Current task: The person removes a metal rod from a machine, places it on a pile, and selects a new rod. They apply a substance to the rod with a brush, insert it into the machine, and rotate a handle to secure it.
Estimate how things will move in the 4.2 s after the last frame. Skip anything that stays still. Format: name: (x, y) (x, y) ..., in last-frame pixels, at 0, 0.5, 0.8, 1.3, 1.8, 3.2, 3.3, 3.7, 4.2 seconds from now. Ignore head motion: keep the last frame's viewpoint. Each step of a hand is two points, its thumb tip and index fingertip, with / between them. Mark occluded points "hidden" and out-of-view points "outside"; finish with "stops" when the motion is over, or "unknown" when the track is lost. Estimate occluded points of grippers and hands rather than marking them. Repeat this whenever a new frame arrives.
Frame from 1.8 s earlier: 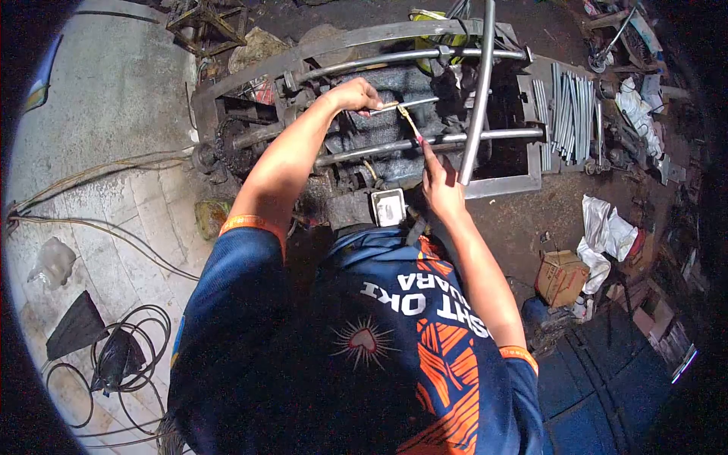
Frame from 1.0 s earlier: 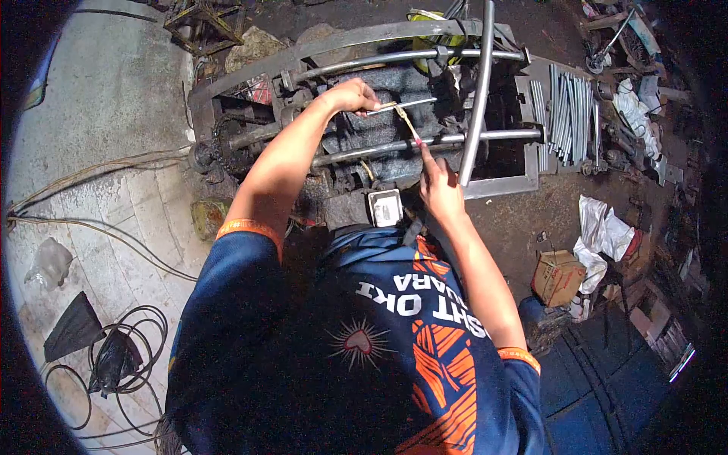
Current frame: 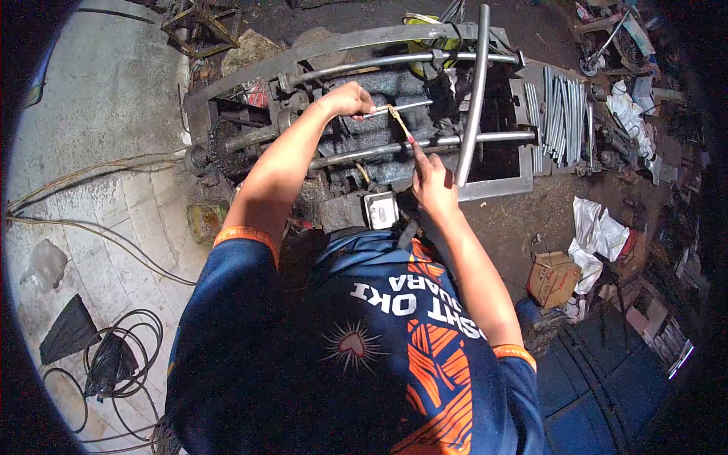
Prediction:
pink-handled toothbrush: (408, 135) (388, 145) (390, 141) (400, 139) (404, 159) (396, 145) (396, 142) (397, 144) (390, 160)
small yellow-handled brush: (379, 109) (374, 104) (372, 101) (375, 101) (380, 110) (379, 110) (379, 110) (379, 109) (360, 94)
left hand: (374, 111)/(372, 110) (374, 104)/(368, 112) (370, 100)/(368, 111) (373, 105)/(368, 114) (375, 113)/(373, 111) (372, 112)/(373, 108) (373, 113)/(374, 110) (371, 114)/(372, 108) (356, 102)/(353, 99)
right hand: (419, 172)/(417, 144) (404, 181)/(401, 150) (403, 178)/(397, 146) (411, 174)/(407, 144) (415, 194)/(412, 165) (404, 182)/(399, 153) (406, 179)/(403, 150) (405, 183)/(404, 153) (401, 190)/(404, 172)

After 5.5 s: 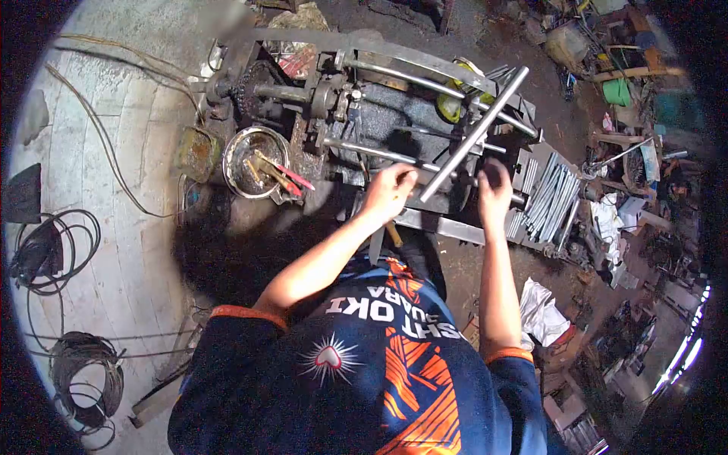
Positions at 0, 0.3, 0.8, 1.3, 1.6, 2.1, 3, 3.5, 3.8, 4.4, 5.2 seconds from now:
sliding vise with long steel T-handle: (478, 133) (479, 134) (479, 136) (488, 136) (483, 134) (466, 120) (467, 113) stops
left hand: (414, 176)/(412, 175) (399, 226)/(378, 229) (387, 242)/(377, 247) (457, 179)/(442, 170) (455, 175)/(434, 174) (432, 165)/(411, 167) (427, 167)/(401, 167) (430, 172)/(405, 172) (428, 170)/(400, 160) (424, 167)/(401, 170) (426, 167)/(405, 170)
right hand: (481, 173)/(489, 161) (462, 141)/(483, 113) (467, 126)/(472, 116) (464, 126)/(472, 114) (456, 126)/(465, 115) (434, 118)/(444, 111) (434, 118)/(447, 112) (436, 119)/(449, 115) (436, 116)/(447, 105) (436, 117)/(438, 113) (437, 122)/(437, 118)

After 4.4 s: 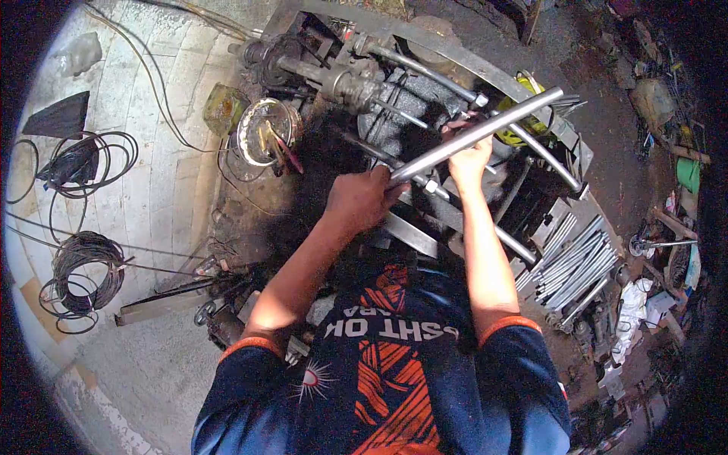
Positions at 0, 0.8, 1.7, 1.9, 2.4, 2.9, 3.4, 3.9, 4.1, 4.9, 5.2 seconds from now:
left hand: (403, 187)/(378, 183) (404, 188)/(380, 183) (412, 188)/(385, 180) (410, 184)/(383, 174) (391, 197)/(377, 191) (350, 230)/(343, 229) (358, 240)/(351, 245) (423, 177)/(401, 172) stops
right hand: (446, 131)/(450, 126) (447, 138)/(448, 132) (449, 135)/(449, 131) (449, 132)/(450, 130) (446, 131)/(459, 121) (475, 150)/(511, 118) (472, 142)/(486, 115) (479, 130)/(480, 117) (480, 130)/(485, 116) (478, 127)/(477, 112) (478, 128)/(478, 115)

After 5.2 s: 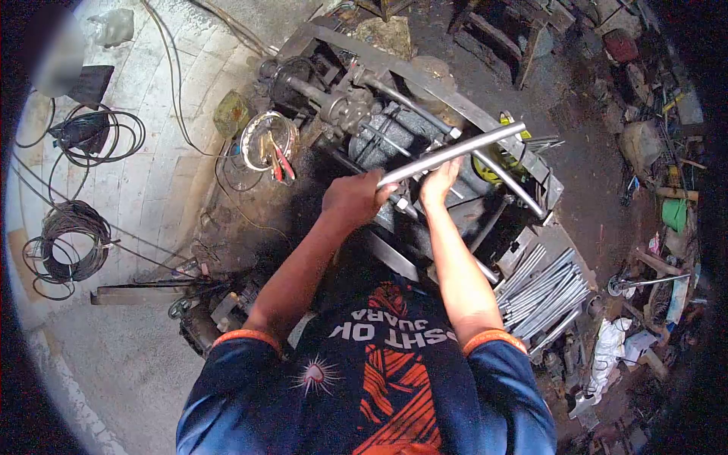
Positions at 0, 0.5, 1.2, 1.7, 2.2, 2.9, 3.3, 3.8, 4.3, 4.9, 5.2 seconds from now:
sliding vise with long steel T-handle: (444, 155) (443, 152) (437, 160) (423, 160) (423, 166) (422, 179) (422, 179) (421, 175) (424, 170) (426, 184) (427, 185)
left hand: (395, 189)/(373, 185) (392, 189)/(370, 183) (391, 190)/(373, 186) (415, 197)/(407, 191) (415, 167)/(409, 165) (424, 163)/(416, 162) (425, 163)/(414, 162) (421, 168)/(414, 167) (422, 165)/(416, 163) (416, 165)/(413, 166) (426, 170)/(422, 172)
right hand: (448, 155)/(450, 145) (442, 153)/(449, 143) (431, 139)/(427, 145) (430, 139)/(426, 148) (431, 140)/(426, 145) (431, 134)/(429, 141) (437, 133)/(429, 142) (426, 145)/(423, 149) stops

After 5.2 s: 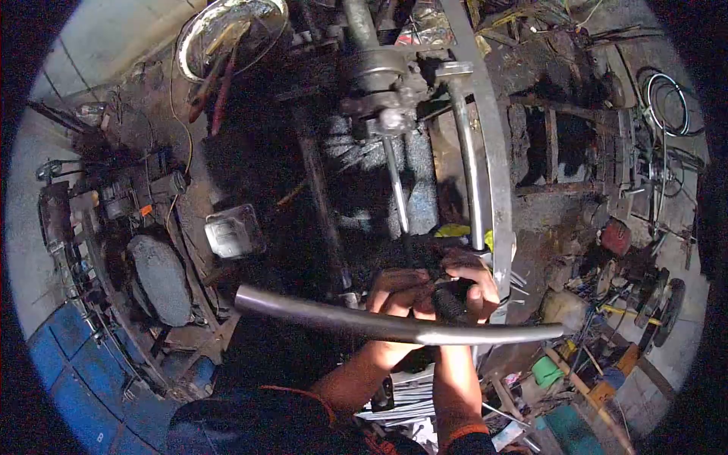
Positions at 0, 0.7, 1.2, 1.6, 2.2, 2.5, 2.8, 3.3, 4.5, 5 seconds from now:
sliding vise with long steel T-handle: (414, 331) (416, 328) (416, 329) (417, 321) (447, 372) (439, 317) (447, 301) (439, 323) stops
brass-colored switch lever: hidden hidden hidden hidden (225, 283) (247, 246) (238, 263) (236, 269) (237, 271) (230, 274)
left hand: (427, 304)/(420, 302) (437, 301)/(430, 298) (432, 288)/(427, 285) (433, 302)/(426, 292) (199, 291)/(193, 280) (229, 253)/(232, 254) (220, 281)/(224, 286) (210, 304)/(219, 301) (210, 308)/(227, 301) (201, 311)/(222, 302)
right hand: (473, 287)/(448, 268) (477, 290)/(450, 272) (477, 286)/(450, 266) (479, 292)/(454, 264) (456, 385)/(500, 366) (464, 304)/(521, 303) (471, 286)/(514, 306) (472, 309)/(505, 298) (471, 301)/(500, 304) (470, 315)/(504, 310)

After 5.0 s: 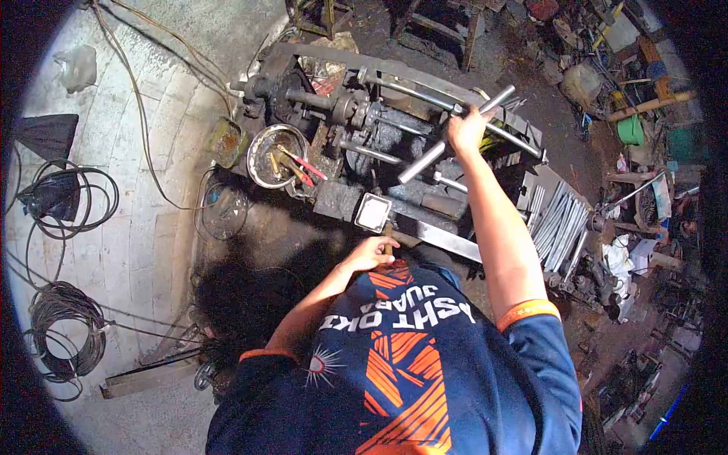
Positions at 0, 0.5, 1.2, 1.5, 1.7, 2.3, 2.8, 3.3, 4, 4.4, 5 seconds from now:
left hand: (394, 262)/(398, 247) (392, 243)/(393, 236) (439, 157)/(420, 157) (440, 157)/(419, 158) (439, 158)/(419, 158) (434, 158)/(417, 151) (432, 160)/(415, 152) (454, 164)/(448, 163) (450, 135)/(444, 135) stops
right hand: (457, 119)/(469, 106) (451, 116)/(473, 101) (446, 116)/(440, 120) stops

